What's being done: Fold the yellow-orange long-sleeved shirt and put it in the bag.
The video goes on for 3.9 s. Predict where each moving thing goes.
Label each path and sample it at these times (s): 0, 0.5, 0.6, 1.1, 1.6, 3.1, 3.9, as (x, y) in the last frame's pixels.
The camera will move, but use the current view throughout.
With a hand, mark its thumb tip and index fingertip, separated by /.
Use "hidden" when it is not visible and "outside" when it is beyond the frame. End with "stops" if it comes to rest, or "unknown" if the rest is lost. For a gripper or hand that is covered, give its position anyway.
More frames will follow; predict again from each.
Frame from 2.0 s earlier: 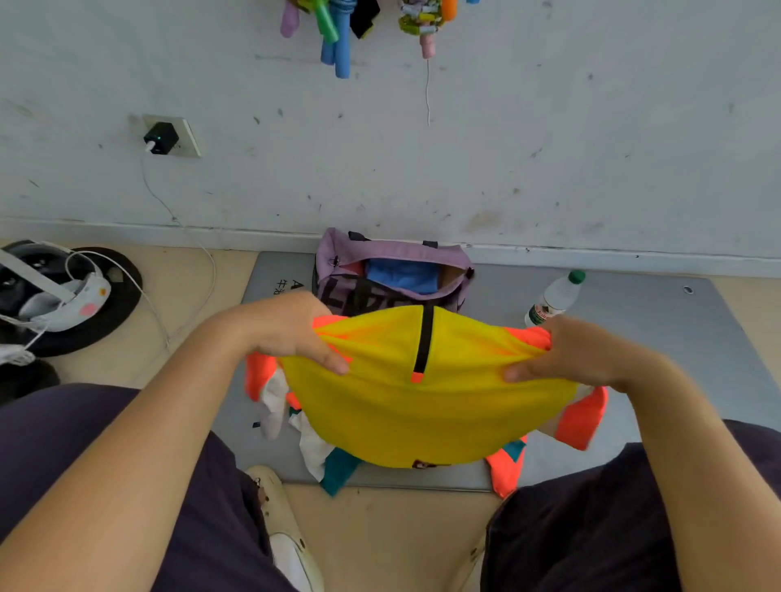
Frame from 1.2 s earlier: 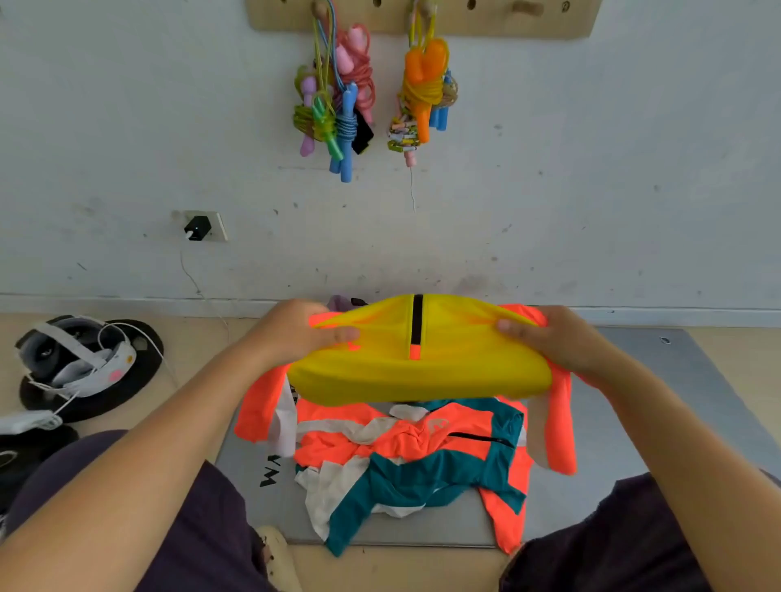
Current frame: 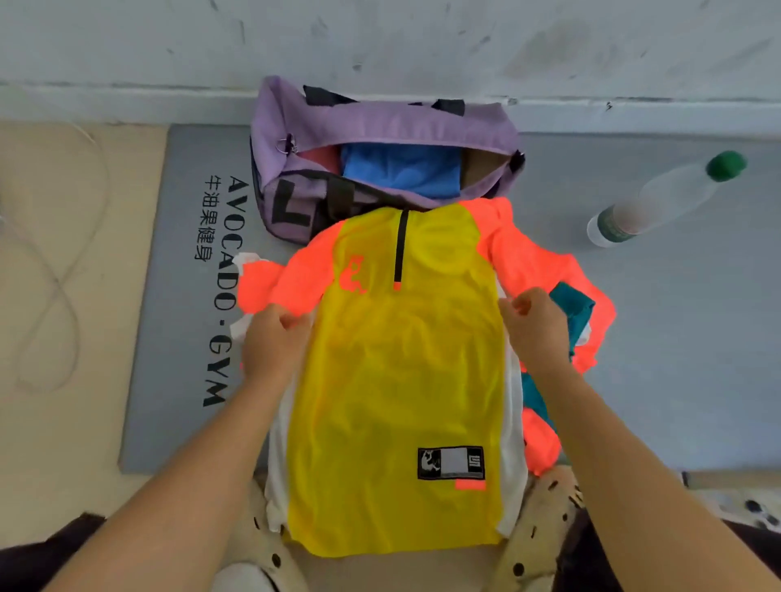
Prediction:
yellow-orange zip-neck shirt: (403, 381) (400, 374) (401, 371) (405, 368) (415, 365) (413, 360) (406, 364)
left hand: (307, 315)/(297, 325) (303, 356)/(290, 384) (311, 360)/(297, 385) (289, 342)/(298, 330) (279, 304)/(299, 307) (292, 311)/(294, 297) (234, 287)/(242, 297)
right hand: (503, 301)/(516, 309) (489, 346)/(508, 361) (488, 343)/(498, 349) (543, 335)/(535, 329) (577, 323)/(553, 314) (548, 324)/(548, 313) (557, 306)/(562, 320)

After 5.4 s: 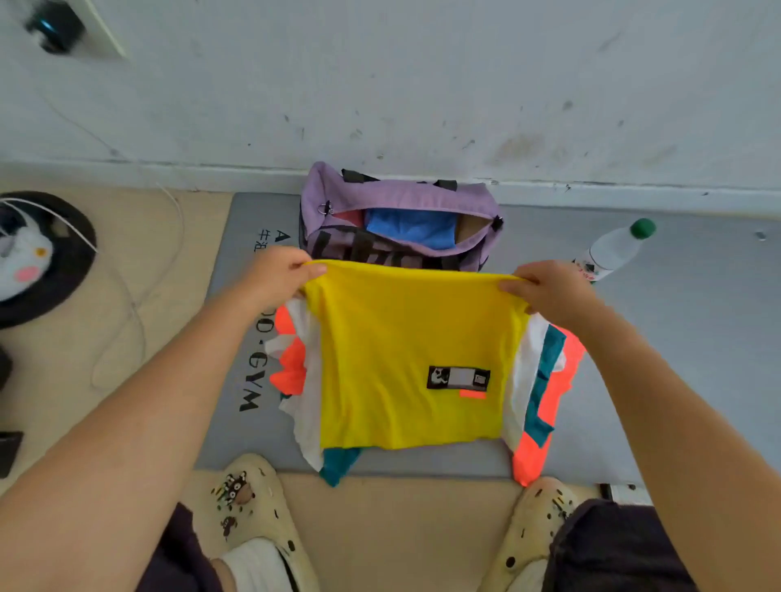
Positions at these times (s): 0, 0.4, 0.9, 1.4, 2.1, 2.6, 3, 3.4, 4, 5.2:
yellow-orange zip-neck shirt: (412, 342) (422, 232) (413, 380) (407, 393) (407, 386) (408, 385) (408, 388) (409, 387) (413, 391) (418, 392)
left hand: (324, 268)/(306, 287) (320, 253)/(292, 265) (350, 424)/(322, 438) (356, 330)/(340, 324) (310, 311)/(302, 308) (356, 327)/(332, 336) (360, 321)/(350, 320) (438, 401)/(428, 366) (437, 414)/(427, 371) (438, 424)/(428, 382)
right hand: (501, 284)/(520, 299) (529, 260)/(553, 273) (470, 421)/(486, 436) (439, 333)/(452, 319) (429, 342)/(453, 328) (466, 343)/(497, 354) (501, 351)/(513, 352) (537, 381)/(542, 396) (528, 432)/(532, 439) (516, 418)/(526, 435)

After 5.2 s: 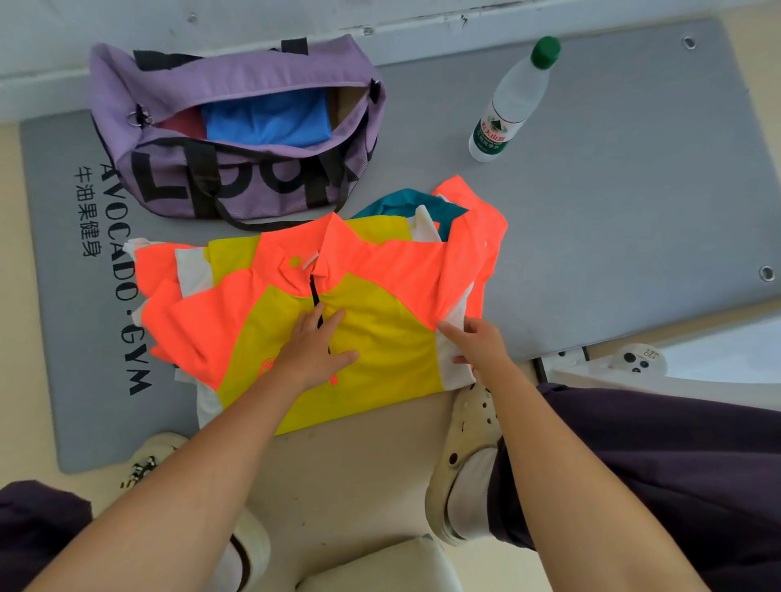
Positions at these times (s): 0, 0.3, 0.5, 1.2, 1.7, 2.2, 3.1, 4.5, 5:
yellow-orange zip-neck shirt: (327, 323) (329, 324) (326, 327) (325, 324) (324, 323) (323, 321) (315, 303) stops
left hand: (355, 351)/(340, 309) (349, 342)/(338, 311) (299, 301)/(292, 291) (267, 276)/(254, 278) (288, 259)/(264, 255) (280, 259)/(268, 250) (374, 328)/(361, 285) (336, 297)/(338, 297) (338, 320)/(332, 316)
right hand: (438, 323)/(451, 336) (446, 339)/(473, 351) (439, 314)/(470, 309) (374, 256)/(398, 256) (340, 255)/(360, 223) (328, 244)/(336, 224) (459, 263)/(463, 263) (413, 246)/(424, 236) (405, 329)/(430, 329)

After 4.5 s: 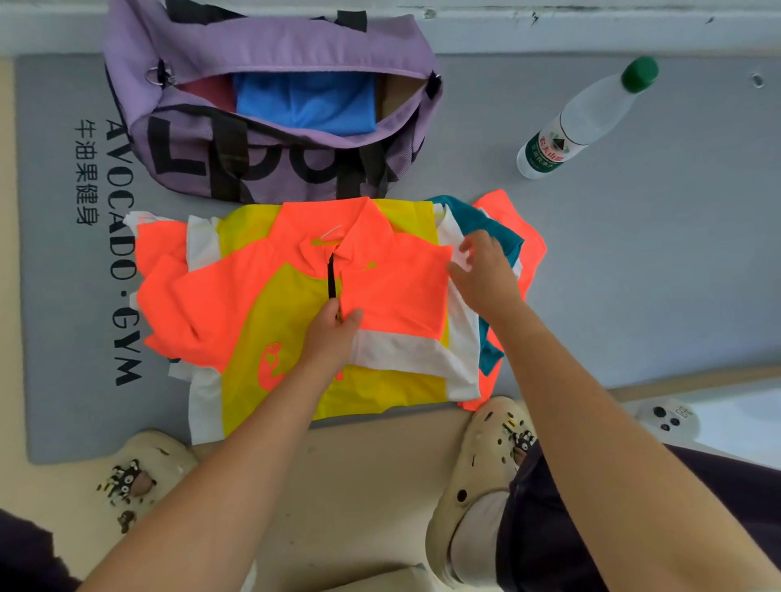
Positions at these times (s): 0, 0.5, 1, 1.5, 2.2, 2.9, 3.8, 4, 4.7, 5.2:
yellow-orange zip-neck shirt: (336, 311) (335, 313) (336, 311) (326, 312) (323, 309) (312, 319) (324, 311) stops
left hand: (359, 308)/(359, 307) (358, 333)/(351, 327) (350, 316)/(348, 297) (260, 273)/(260, 275) (110, 312)/(101, 319) (198, 314)/(171, 324) (223, 309)/(215, 322) (244, 345)/(225, 348) (241, 338)/(223, 336) (286, 339)/(268, 316)
right hand: (450, 264)/(463, 254) (429, 352)/(455, 354) (432, 307)/(447, 311) (333, 288)/(342, 270) (283, 332)/(289, 271) (281, 289)/(278, 304) (308, 296)/(321, 296) (309, 284)/(310, 279) (307, 312)/(329, 313) (379, 338)/(399, 334)

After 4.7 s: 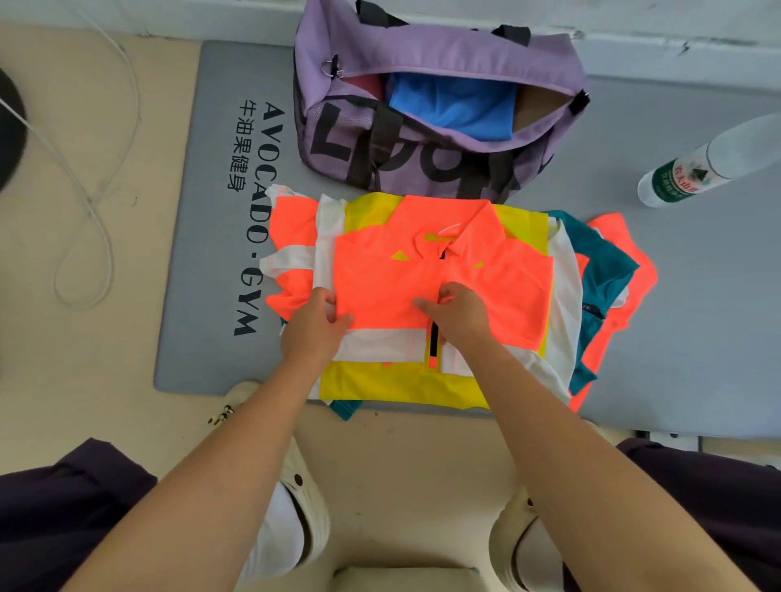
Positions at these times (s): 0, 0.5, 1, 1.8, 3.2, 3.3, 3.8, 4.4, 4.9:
yellow-orange zip-neck shirt: (437, 303) (434, 303) (436, 306) (435, 302) (362, 305) (362, 303) (362, 302) (383, 299) (412, 312)
left hand: (350, 313)/(336, 308) (394, 321)/(381, 297) (486, 384)/(479, 347) (533, 336)/(528, 345) (330, 312)/(319, 305) (330, 312)/(321, 305) (323, 308)/(315, 301) (345, 292)/(324, 271) (462, 292)/(450, 297)
right hand: (415, 300)/(435, 304) (478, 337)/(500, 337) (536, 372)/(560, 388) (545, 314)/(546, 331) (396, 239)/(401, 239) (439, 259)/(445, 262) (410, 319)/(419, 333) (437, 315)/(446, 332) (472, 336)/(474, 344)

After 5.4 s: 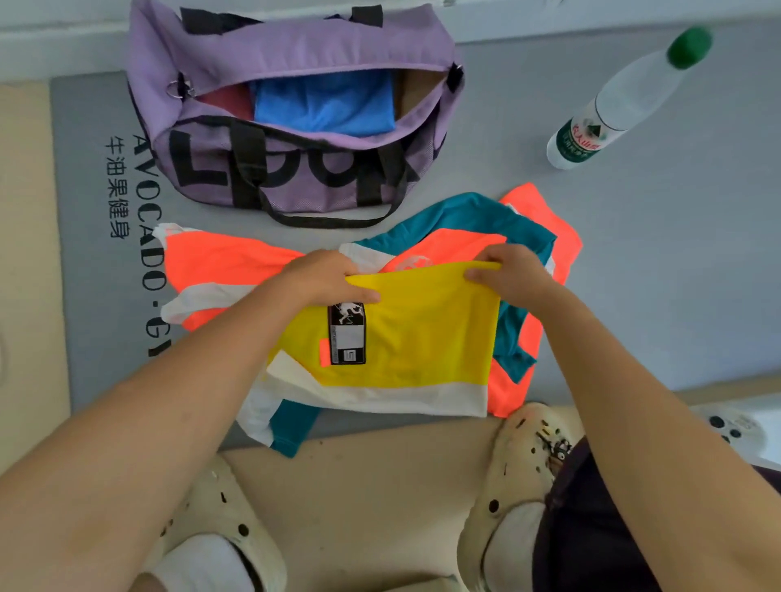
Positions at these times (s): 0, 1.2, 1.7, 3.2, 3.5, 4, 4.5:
yellow-orange zip-neck shirt: (390, 339) (370, 309) (370, 314) (376, 299) (372, 299) (368, 296) (349, 243)
left hand: (377, 295)/(348, 295) (271, 279)/(268, 283) (293, 323)/(291, 317) (337, 305)/(331, 319) (339, 313)/(330, 310) (298, 271)/(283, 256) (283, 254)/(282, 249)
right hand: (466, 271)/(472, 270) (465, 281)/(471, 275) (367, 258)/(376, 234) (417, 265)/(420, 271) (402, 255)/(417, 268) (428, 248)/(438, 221) (418, 244)/(414, 211)

